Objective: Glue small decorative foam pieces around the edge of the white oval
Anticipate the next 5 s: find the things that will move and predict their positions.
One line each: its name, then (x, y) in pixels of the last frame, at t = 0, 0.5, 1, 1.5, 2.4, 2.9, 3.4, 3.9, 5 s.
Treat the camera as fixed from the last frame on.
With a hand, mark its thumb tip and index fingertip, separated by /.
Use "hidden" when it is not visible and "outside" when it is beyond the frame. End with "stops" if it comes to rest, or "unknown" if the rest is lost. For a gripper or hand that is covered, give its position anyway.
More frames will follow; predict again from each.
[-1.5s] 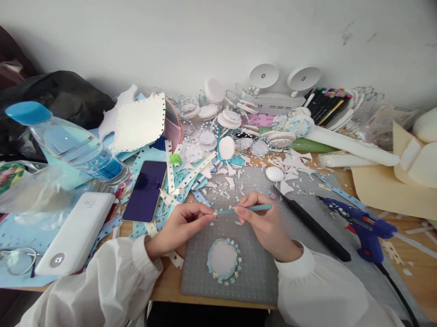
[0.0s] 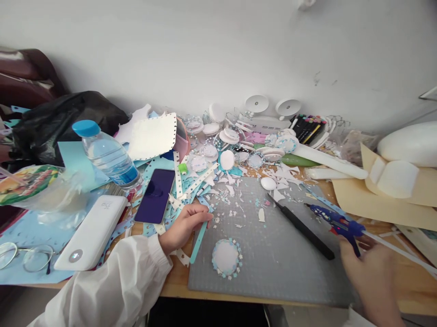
blue hot glue gun: (369, 219) (385, 217) (262, 203) (258, 208) (257, 208) (257, 208) (258, 208) (259, 208) (285, 201)
left hand: (213, 214)/(207, 230) (215, 215)/(207, 230) (216, 216)/(207, 231) (220, 221)/(203, 233) (221, 222)/(202, 232) (220, 222)/(203, 232) (221, 224)/(201, 231) (221, 223)/(201, 231) (217, 224)/(208, 237)

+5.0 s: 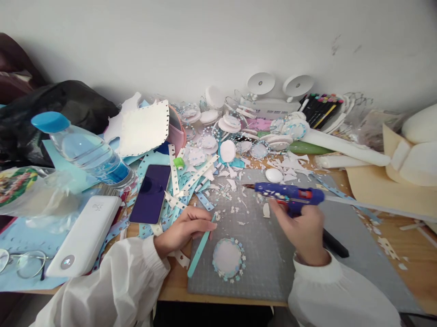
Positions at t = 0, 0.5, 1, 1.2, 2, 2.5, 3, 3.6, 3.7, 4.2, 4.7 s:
teal tweezers: (201, 248) (197, 262) (201, 259) (205, 254) (254, 200) (246, 210) (242, 213) (241, 212) (240, 212) (237, 213) (236, 213)
blue hot glue gun: (292, 195) (367, 226) stops
tiny decorative foam piece: (217, 215) (214, 221) (214, 219) (214, 213) (232, 216) (229, 233) (227, 237) stops
left hand: (216, 225)/(206, 240) (208, 241)/(209, 258) (211, 234)/(213, 254) (213, 225)/(216, 243) (221, 235)/(213, 243) (219, 243)/(213, 248) stops
right hand: (276, 202)/(286, 216) (353, 233)/(370, 239) (327, 261)/(325, 248) (267, 250)/(252, 238) (249, 200)/(251, 202) (241, 212)/(242, 214) (236, 215)/(238, 216) (236, 212)/(238, 214) (235, 212)/(237, 215) (232, 212)/(234, 217) (232, 210)/(234, 215)

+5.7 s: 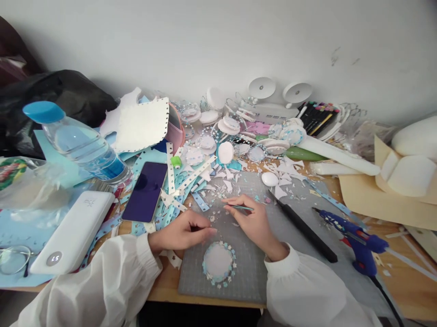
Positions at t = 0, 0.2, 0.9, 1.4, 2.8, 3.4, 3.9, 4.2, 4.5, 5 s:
teal tweezers: (238, 207) (235, 206) (247, 202) (243, 212) (262, 202) (209, 258) (191, 250) (192, 248) stops
blue hot glue gun: (355, 235) (355, 235) (355, 235) (355, 235) (355, 235) (355, 235) (355, 235) (370, 233) (391, 231) (267, 200)
tiny decorative foam piece: hidden hidden (221, 202) (213, 212) (227, 198) (217, 210) (209, 220) stops
left hand: (216, 231)/(197, 244) (216, 227)/(200, 244) (216, 217)/(215, 228) (214, 214)/(214, 217) (214, 213)/(215, 219) (208, 218)/(191, 236) (209, 221)/(200, 237) stops
right hand: (227, 206)/(228, 207) (224, 205)/(224, 205) (237, 199)/(242, 204) (234, 211)/(241, 212) (250, 200)/(256, 203) (217, 251)/(205, 247) unknown

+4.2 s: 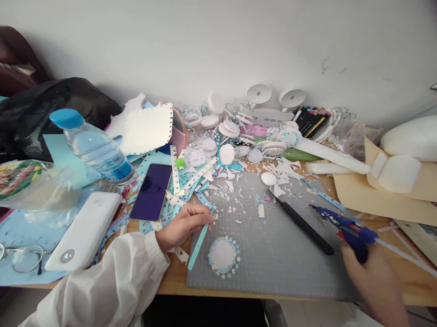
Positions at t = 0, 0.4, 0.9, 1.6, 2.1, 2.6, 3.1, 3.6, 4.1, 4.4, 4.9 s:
blue hot glue gun: (361, 224) (379, 222) (267, 196) (259, 204) (258, 204) (258, 205) (258, 205) (259, 205) (260, 207) (323, 204) (339, 223)

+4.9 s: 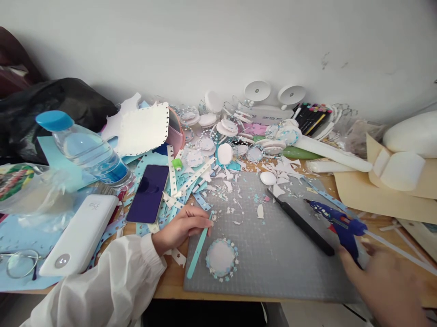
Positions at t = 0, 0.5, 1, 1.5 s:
teal tweezers: (199, 250) (208, 246) (259, 204) (246, 209)
tiny decorative foam piece: (213, 216) (217, 220) (222, 224) (227, 229)
left hand: (213, 222)/(209, 236) (212, 216)/(204, 232) (215, 212)/(216, 227) (213, 240)/(203, 247)
right hand: (344, 246)/(355, 255) (224, 239)/(211, 235) (246, 205)/(247, 203) (242, 213)/(244, 215)

